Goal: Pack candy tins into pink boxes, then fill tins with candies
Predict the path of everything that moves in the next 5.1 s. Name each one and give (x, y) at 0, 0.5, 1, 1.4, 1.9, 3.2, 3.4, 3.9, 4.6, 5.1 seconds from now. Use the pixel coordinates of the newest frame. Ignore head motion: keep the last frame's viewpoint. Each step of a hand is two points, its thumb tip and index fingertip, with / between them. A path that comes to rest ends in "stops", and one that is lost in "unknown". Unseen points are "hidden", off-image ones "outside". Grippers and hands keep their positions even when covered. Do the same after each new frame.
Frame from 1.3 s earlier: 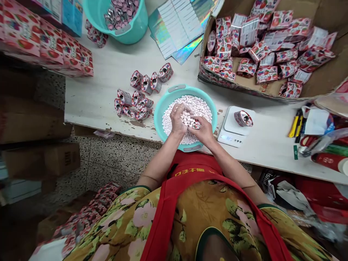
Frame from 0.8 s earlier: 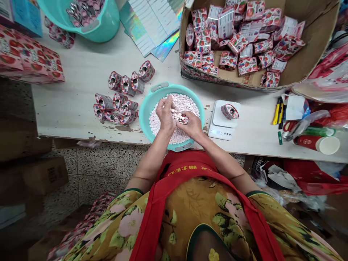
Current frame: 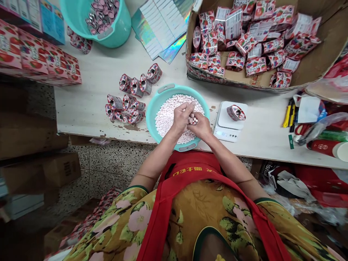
strawberry-print candy tin: (236, 112) (236, 112) (236, 112) (236, 112) (236, 112) (236, 112) (236, 112) (236, 112) (237, 111) (133, 65)
strawberry-print candy tin: (193, 120) (190, 122) (209, 137) (245, 142) (251, 142) (252, 141) (251, 140) (252, 143) (253, 137) (237, 117)
left hand: (190, 97)/(189, 110) (189, 99)/(189, 109) (185, 115)/(183, 116) (234, 115)/(234, 115) (241, 111)/(241, 110) (197, 105)/(196, 101) (186, 103)/(186, 105) (203, 107)/(201, 106) (231, 113)/(234, 112) (136, 70)/(135, 70)
right hand: (187, 124)/(187, 118) (185, 127)/(186, 121) (206, 142)/(208, 133) (243, 143)/(247, 138) (251, 142)/(254, 137) (250, 139)/(254, 136) (249, 139)/(254, 135) (250, 142)/(255, 138) (249, 135)/(255, 131) (237, 115)/(247, 108)

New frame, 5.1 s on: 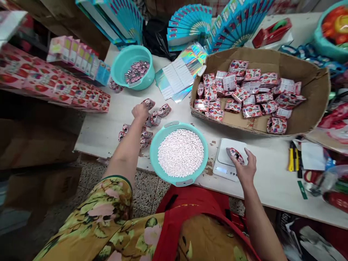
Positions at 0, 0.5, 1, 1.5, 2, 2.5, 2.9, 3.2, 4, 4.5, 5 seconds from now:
strawberry-print candy tin: (202, 105) (200, 104) (218, 114) (186, 156) (185, 153) (187, 151) (189, 150) (188, 152) (189, 151) (219, 170) (253, 184)
left hand: (149, 108)/(148, 109) (189, 137)/(189, 135) (189, 150)/(187, 151) (172, 142)/(173, 144) (174, 137)/(174, 141) (178, 135)/(176, 141) (180, 133)/(180, 137) (177, 133)/(179, 141) (180, 131)/(180, 137) (205, 153)/(205, 154) (234, 156)/(238, 159)
right hand: (234, 155)/(243, 148) (195, 103)/(202, 101) (215, 115)/(222, 107) (179, 162)/(182, 150) (181, 157)/(183, 142) (182, 156)/(186, 139) (183, 156)/(187, 140) (183, 156)/(187, 140) (183, 156)/(188, 140) (212, 173)/(220, 165) (248, 183)/(257, 179)

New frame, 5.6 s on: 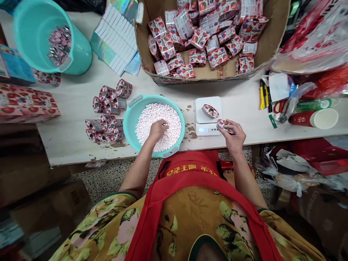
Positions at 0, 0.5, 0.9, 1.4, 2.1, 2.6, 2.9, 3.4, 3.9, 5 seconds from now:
strawberry-print candy tin: (210, 111) (210, 111) (210, 111) (213, 113) (128, 86) (127, 98) stops
strawberry-print candy tin: (226, 128) (230, 129) (236, 131) (235, 126) (213, 107) stops
strawberry-print candy tin: (197, 57) (197, 57) (197, 57) (197, 57) (197, 57) (197, 57) (194, 57) (198, 54) (167, 125) (166, 122)
left hand: (168, 127)/(167, 126) (184, 115)/(182, 116) (212, 113)/(212, 108) (213, 114)/(210, 110) (133, 93)/(132, 95) (139, 106)/(139, 108) (166, 118)/(163, 117) (157, 117)/(157, 120) (132, 110)/(142, 119) (136, 103)/(147, 116)
right hand: (220, 128)/(224, 127) (224, 129)/(228, 125) (232, 130)/(236, 126) (231, 125)/(235, 122) (208, 109)/(216, 103) (184, 51)/(191, 61) (190, 51)/(198, 61) (192, 67)/(198, 47) (159, 131)/(159, 123) (160, 129)/(160, 122)

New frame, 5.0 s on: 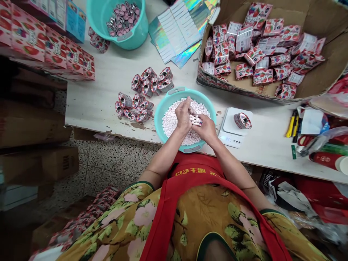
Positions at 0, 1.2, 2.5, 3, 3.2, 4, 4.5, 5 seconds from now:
strawberry-print candy tin: (243, 121) (243, 121) (243, 121) (234, 103) (170, 80) (160, 96) stops
strawberry-print candy tin: (196, 121) (206, 126) (260, 145) (247, 126) (243, 122) stops
strawberry-print candy tin: (286, 91) (286, 91) (286, 91) (286, 91) (286, 91) (278, 95) (295, 97) (325, 102)
left hand: (189, 95)/(190, 110) (191, 113)/(188, 116) (242, 122)/(247, 123) (230, 104)/(231, 98) (171, 85)/(166, 79) (186, 97)/(182, 96) (195, 125)/(195, 126) (193, 117)/(192, 120)
right hand: (192, 125)/(193, 119) (202, 130)/(203, 121) (258, 143)/(260, 140) (245, 127)/(250, 123) (240, 123)/(249, 117) (277, 79)/(281, 90) unknown

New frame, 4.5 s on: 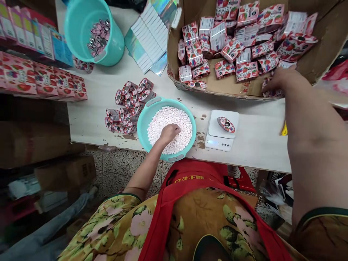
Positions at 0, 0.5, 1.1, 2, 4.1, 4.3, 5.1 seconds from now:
strawberry-print candy tin: (226, 125) (226, 125) (229, 127) (134, 113) hidden hidden (135, 110)
strawberry-print candy tin: (282, 91) (308, 98) (259, 156) (236, 136) (234, 216) (233, 210) (228, 186)
left hand: (179, 131)/(179, 132) (173, 125)/(173, 128) (225, 125)/(229, 127) (139, 117)/(131, 111) unknown

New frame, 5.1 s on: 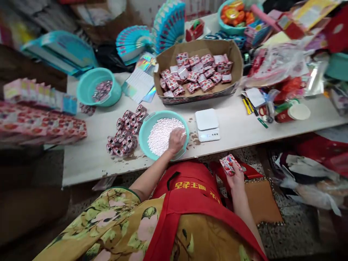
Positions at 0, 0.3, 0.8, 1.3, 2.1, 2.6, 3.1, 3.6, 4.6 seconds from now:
strawberry-print candy tin: (230, 165) (224, 155) (193, 135) (172, 132) (168, 131) (169, 131) (172, 128) (170, 128) (174, 125)
left hand: (185, 137)/(184, 132) (179, 142)/(179, 133) (171, 132)/(170, 131) (155, 121)/(157, 125) (151, 117)/(154, 124) (156, 114)/(157, 120) (158, 110)/(161, 117) (154, 107)/(157, 115) (149, 113)/(152, 118)
right hand: (231, 162)/(232, 161) (224, 152)/(224, 150) (189, 135)/(195, 130) (169, 136)/(169, 131) (165, 135)/(165, 130) (168, 135)/(167, 130) (169, 133)/(168, 128) (166, 131)/(165, 126) (172, 128)/(173, 122)

